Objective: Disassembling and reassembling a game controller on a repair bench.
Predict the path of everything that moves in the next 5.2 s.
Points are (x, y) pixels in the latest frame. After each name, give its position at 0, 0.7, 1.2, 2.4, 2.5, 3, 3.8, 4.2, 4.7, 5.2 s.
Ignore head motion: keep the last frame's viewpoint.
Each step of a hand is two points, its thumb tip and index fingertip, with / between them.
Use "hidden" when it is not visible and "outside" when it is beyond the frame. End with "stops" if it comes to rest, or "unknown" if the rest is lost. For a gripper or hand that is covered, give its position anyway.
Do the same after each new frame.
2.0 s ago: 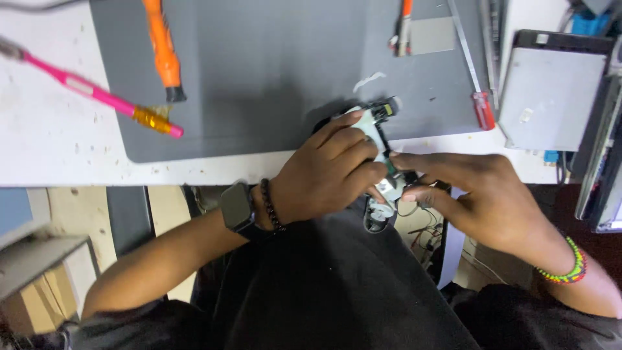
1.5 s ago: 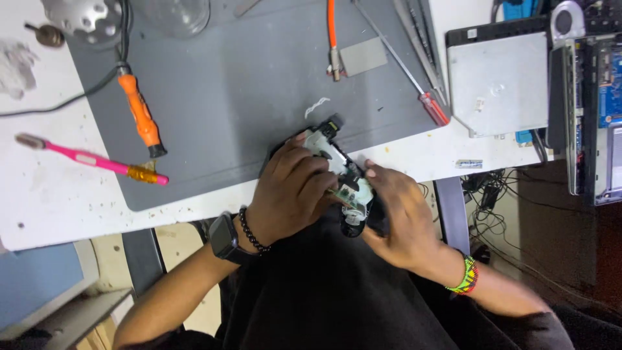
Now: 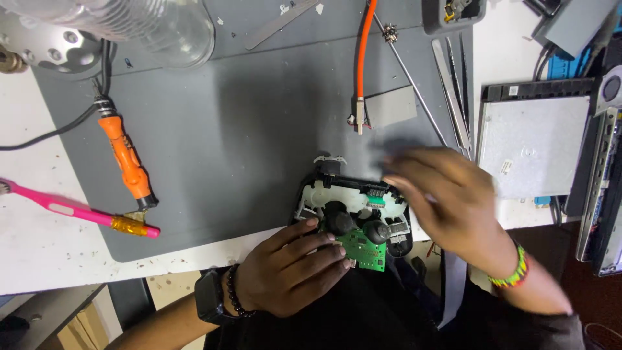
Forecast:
black game controller: (354, 209) (346, 210) (346, 209) (352, 214) (352, 212) (353, 200) (348, 201) (355, 203) (358, 211) (363, 219)
green circuit board with thumbsticks: (356, 248) (354, 250) (353, 249) (364, 249) (365, 245) (353, 231) (348, 220) (350, 212) (355, 217) (365, 216)
small white plastic piece: (329, 159) (363, 182) (365, 223) (387, 240) (388, 256) (376, 261) (377, 225) (370, 217) (374, 221) (399, 237)
left hand: (339, 281)/(348, 265) (338, 278)/(345, 266) (326, 282)/(341, 268) (341, 268)/(357, 259) (341, 262)/(356, 254) (344, 238)/(334, 227) (347, 262)/(321, 213) (342, 237)/(337, 207) (338, 240)/(340, 206) (342, 234)/(341, 204)
right hand: (393, 183)/(391, 170) (381, 198)/(377, 185) (378, 237)/(375, 221) (401, 250)/(403, 245) (398, 260)/(399, 257) (401, 254)/(391, 249) (394, 220)/(392, 220) (388, 215)/(380, 210) (389, 231)/(387, 223) (413, 251)/(412, 245)

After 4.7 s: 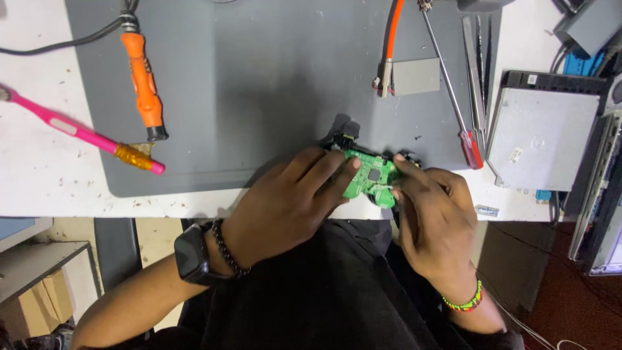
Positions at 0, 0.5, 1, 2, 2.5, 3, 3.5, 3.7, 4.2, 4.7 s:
black game controller: (371, 170) (377, 176) (392, 163) (398, 152) (394, 150) (386, 154) stops
green circuit board with thumbsticks: (367, 176) (379, 173) (396, 162) (407, 144) (404, 142) (393, 145) (399, 148) (401, 148) (397, 144) (397, 144)
small white plastic piece: (383, 188) (410, 205) (406, 195) hidden hidden hidden hidden hidden hidden hidden
left hand: (347, 199)/(355, 163) (350, 196)/(355, 160) (364, 188)/(386, 152) (364, 180)/(406, 155) (374, 174)/(402, 156) (349, 161)/(375, 159) (342, 172)/(383, 155) (346, 172)/(387, 151) (353, 170)/(386, 158) (355, 180)/(392, 155)
right hand: (401, 193)/(399, 186) (428, 207)/(426, 203) (431, 195)/(425, 194) (446, 179)/(426, 183) (446, 170)/(427, 179) (438, 169)/(428, 175) (430, 179)/(428, 183) (438, 195)/(435, 198) (434, 197)/(441, 198) (410, 194)/(420, 191)

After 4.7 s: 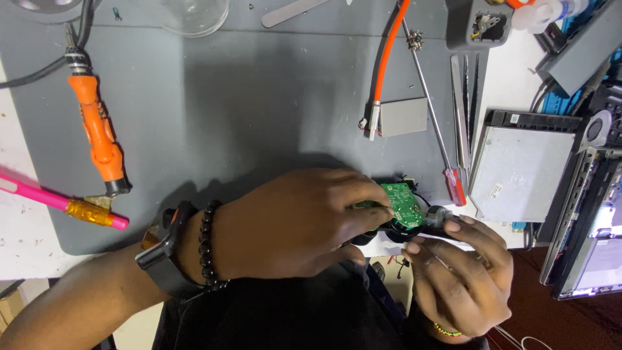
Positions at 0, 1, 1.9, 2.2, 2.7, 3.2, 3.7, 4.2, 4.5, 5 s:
black game controller: (387, 214) (377, 215) (401, 223) (397, 210) (403, 234) (397, 219) (408, 226) (414, 202) (411, 198) (445, 261)
green circuit board with thumbsticks: (395, 205) (379, 206) (409, 222) (412, 206) hidden hidden hidden hidden hidden hidden
small white plastic piece: hidden (389, 235) (440, 243) (449, 221) (479, 201) (469, 172) (585, 231) (403, 223) (403, 223) hidden
left hand: (352, 242)/(390, 217) (371, 253)/(386, 181) (404, 255)/(382, 226) (370, 241)/(398, 185) (375, 233)/(391, 167) (392, 203)/(384, 155) (391, 206)/(386, 202) (382, 197)/(378, 188) (402, 230)/(402, 198) (409, 258)/(425, 224)
right hand: (406, 253)/(416, 250) (399, 246)/(406, 247) (454, 220)/(446, 209) (466, 203)/(450, 190) (474, 192)/(467, 185) (462, 174)/(455, 165) (542, 204)/(540, 196) (417, 185)/(421, 182) (515, 232)/(472, 154) (493, 230)/(485, 168)

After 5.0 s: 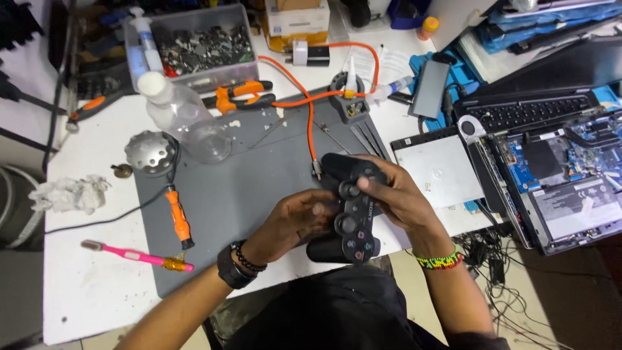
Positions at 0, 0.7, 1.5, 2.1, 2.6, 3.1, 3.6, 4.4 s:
black game controller: (354, 208) (348, 219) (347, 217) (327, 192) (320, 186) stops
left hand: (325, 207)/(340, 195) (331, 211)/(337, 209) (331, 214)/(332, 212) (313, 206)/(317, 198) (309, 201)/(311, 187) (315, 199)/(314, 180) (314, 198)/(311, 178) (320, 199)/(316, 177)
right hand: (357, 177)/(347, 155) (335, 199)/(329, 172) (334, 198)/(335, 181) (361, 184)/(380, 161) (334, 214)/(342, 197) (336, 215)/(344, 209) (339, 214)/(342, 205) (335, 224)/(334, 207)

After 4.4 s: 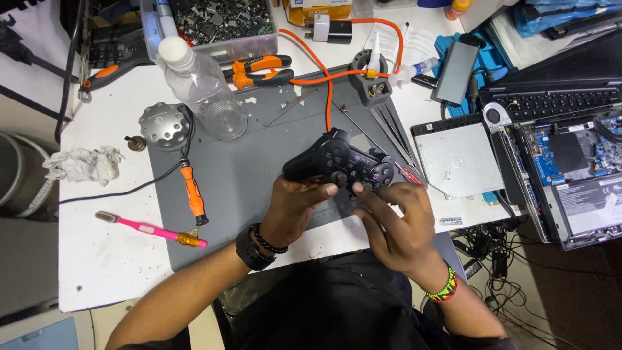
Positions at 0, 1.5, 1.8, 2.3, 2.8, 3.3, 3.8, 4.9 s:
black game controller: (345, 165) (350, 174) (350, 171) (345, 163) (348, 169) (357, 220) (366, 202) (351, 175)
green circuit board with thumbsticks: hidden hidden hidden hidden hidden (362, 223) (357, 203) (350, 179)
left hand: (342, 181)/(339, 158) (341, 192)/(345, 179) (330, 179)/(335, 169) (326, 168)/(333, 155) (330, 179)/(335, 154) (322, 207)/(336, 166) (321, 175)/(333, 180) (337, 182)/(326, 164)
right hand: (357, 207)/(358, 190) (361, 201)/(359, 191) (383, 192)/(395, 159) (371, 191)/(365, 152) (377, 191)/(365, 153) (409, 258)/(384, 219) (382, 228)/(371, 214) (366, 192)/(374, 146)

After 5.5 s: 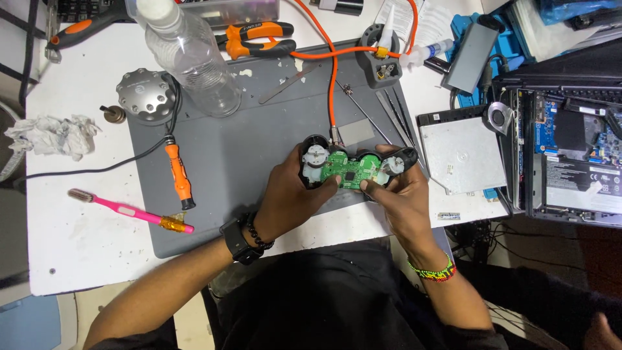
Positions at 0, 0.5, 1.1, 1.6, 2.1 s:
black game controller: (356, 168) (348, 173) (342, 176) (343, 178) (343, 173)
left hand: (337, 174)/(327, 152) (338, 181)/(324, 153) (324, 177)/(315, 156) stops
right hand: (365, 186)/(384, 152) (364, 173)/(377, 148) (381, 181)/(389, 160) (384, 183)/(397, 166) (390, 185)/(397, 161)

